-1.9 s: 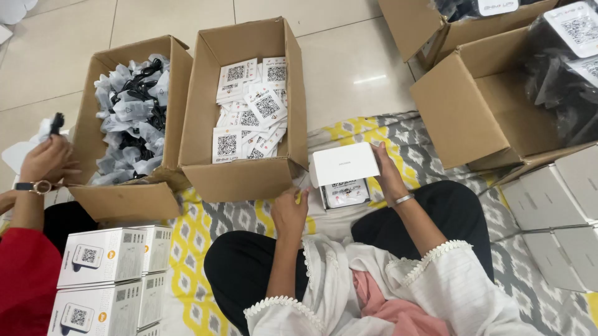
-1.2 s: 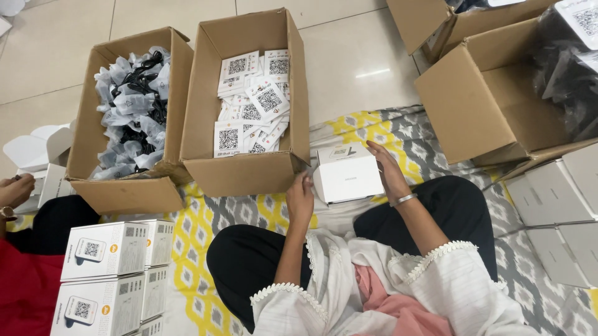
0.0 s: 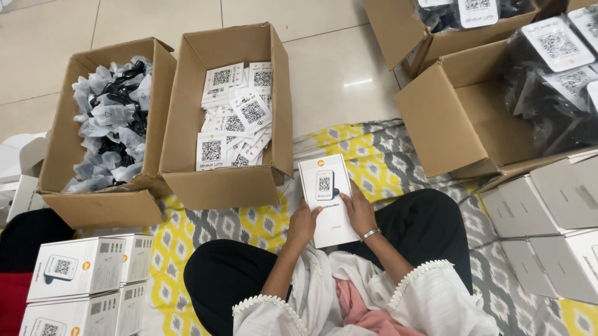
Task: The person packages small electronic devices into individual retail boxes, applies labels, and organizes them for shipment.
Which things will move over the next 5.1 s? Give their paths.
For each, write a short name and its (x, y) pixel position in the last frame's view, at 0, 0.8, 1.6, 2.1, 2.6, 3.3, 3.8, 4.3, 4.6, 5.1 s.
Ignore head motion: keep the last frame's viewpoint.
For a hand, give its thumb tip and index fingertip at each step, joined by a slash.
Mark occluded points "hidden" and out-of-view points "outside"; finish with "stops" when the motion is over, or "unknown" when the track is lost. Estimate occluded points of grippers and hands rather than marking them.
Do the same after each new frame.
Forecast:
white JioVoiceBox retail box: (328, 197) (321, 192) (323, 189) (322, 189) (323, 185) (322, 184) (321, 186) (313, 185) stops
left hand: (320, 208)/(307, 202) (287, 187)/(295, 178) (278, 193)/(292, 181) (279, 194)/(293, 182) (278, 189)/(292, 178) (297, 186)/(296, 183) (298, 194)/(293, 182) (297, 191)/(289, 174) stops
right hand: (342, 194)/(350, 179) (344, 173)/(338, 170) (352, 170)/(340, 163) (351, 169)/(340, 164) (345, 164)/(340, 157) (345, 180)/(338, 173) (343, 192)/(338, 179) (308, 182)/(312, 164) stops

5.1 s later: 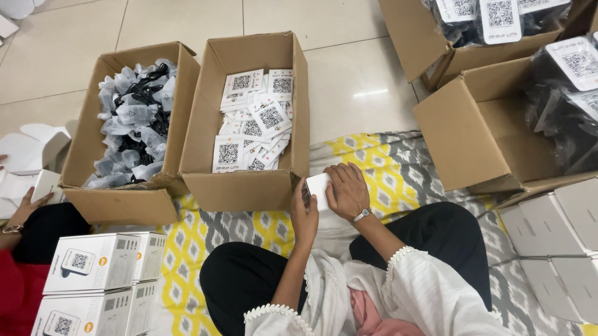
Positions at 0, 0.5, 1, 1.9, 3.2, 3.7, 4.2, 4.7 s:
white JioVoiceBox retail box: (325, 190) (341, 212) (350, 203) (345, 207) (548, 293) outside outside outside
left hand: (314, 196)/(303, 179) (331, 209)/(323, 203) (334, 215)/(323, 196) (332, 207)/(326, 201) outside outside (560, 247)/outside (312, 212)/(299, 188)
right hand: (329, 185)/(327, 169) (342, 205)/(344, 205) (337, 202)/(346, 179) (365, 200)/(377, 199) outside outside outside (334, 230)/(335, 210)

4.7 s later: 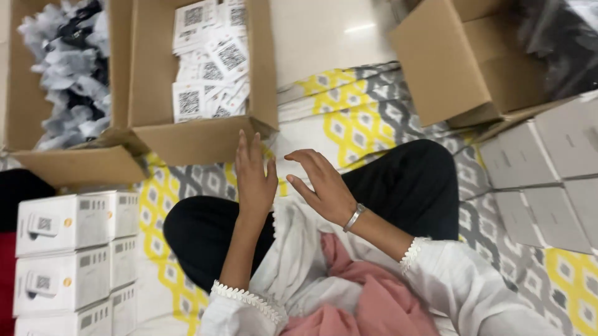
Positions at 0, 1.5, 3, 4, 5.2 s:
white JioVoiceBox retail box: (61, 224) (91, 194) (298, 150) (308, 153) (309, 140)
left hand: (272, 159)/(255, 133) (58, 183)/(53, 200) (287, 160)/(284, 163) (313, 189)/(311, 172) (315, 191)/(311, 165)
right hand: (289, 178)/(290, 157) (101, 166)/(123, 173) (306, 177)/(310, 143) (321, 165)/(331, 133) (325, 148)/(327, 125)

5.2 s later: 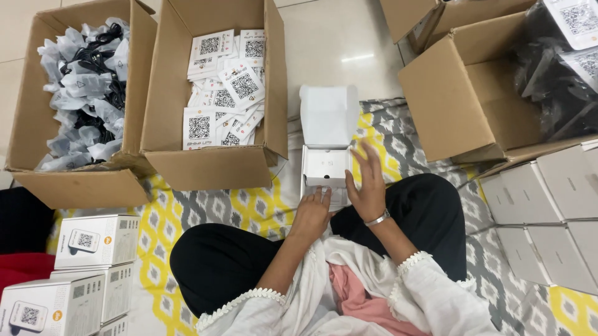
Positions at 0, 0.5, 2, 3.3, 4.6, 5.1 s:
left hand: (332, 215)/(328, 188) (322, 213)/(324, 209) (323, 200)/(323, 196) (312, 189)/(294, 164) (309, 187)/(301, 189) (310, 180)/(295, 167)
right hand: (349, 172)/(353, 150) (328, 199)/(322, 189) (335, 207)/(321, 194) (342, 183)/(347, 166) (346, 194)/(337, 187) (343, 184)/(340, 181)

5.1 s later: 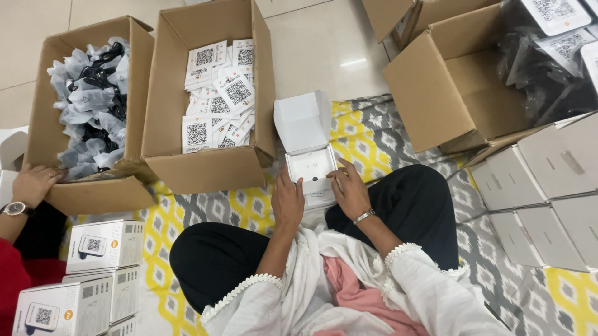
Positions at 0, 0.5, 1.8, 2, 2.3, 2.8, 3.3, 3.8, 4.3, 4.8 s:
QR speaker device in plastic bag: (568, 49) (568, 49) (540, 71) (510, 71) (466, 58) (333, 175) (329, 205) (319, 210) (310, 197) (321, 178)
left hand: (301, 179)/(286, 167) (362, 152)/(358, 132) (529, 74)/(516, 79) (490, 71)/(477, 78) (436, 73)/(439, 79) (323, 191)/(326, 184) (313, 194)/(304, 170) (308, 184)/(320, 185) (294, 184)/(308, 186) (315, 191)/(313, 177)
right hand: (333, 181)/(330, 178) (422, 113)/(421, 104) (465, 107)/(469, 102) (460, 110)/(462, 105) (476, 110)/(480, 104) (358, 178)/(371, 160) (327, 183)/(320, 189) (325, 168)/(325, 160) (320, 203)/(325, 192) (338, 170)/(331, 178)

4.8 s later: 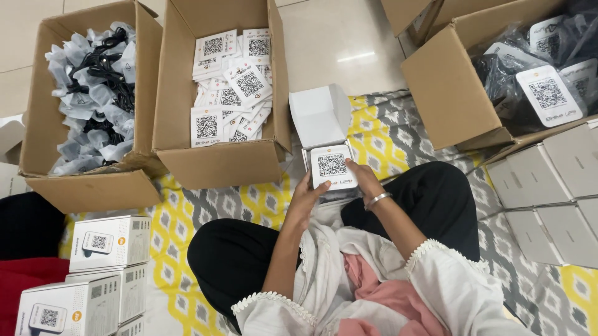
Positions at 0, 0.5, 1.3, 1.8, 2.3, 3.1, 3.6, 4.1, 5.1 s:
QR speaker device in plastic bag: (333, 168) (332, 170) (332, 171) (330, 170) (328, 169) (328, 156) (328, 146) stops
white QR code card: (238, 135) (238, 135) (238, 135) (238, 135) (238, 135) (238, 135) (238, 135) (238, 132) (219, 124)
left hand: (328, 181)/(324, 167) (319, 204)/(312, 168) (308, 190)/(316, 174) (313, 190)/(316, 175) (303, 171)/(305, 161) (242, 140)/(241, 141) (243, 140)/(242, 141) (244, 141)/(243, 141) (245, 139)/(239, 132)
right hand: (348, 161)/(340, 169) (340, 197)/(347, 162) (364, 183)/(354, 168) (331, 184)/(336, 160) (327, 182)/(329, 158) (265, 143)/(259, 134) (257, 123)/(255, 118) (241, 124)/(234, 120) (223, 105)/(222, 99)

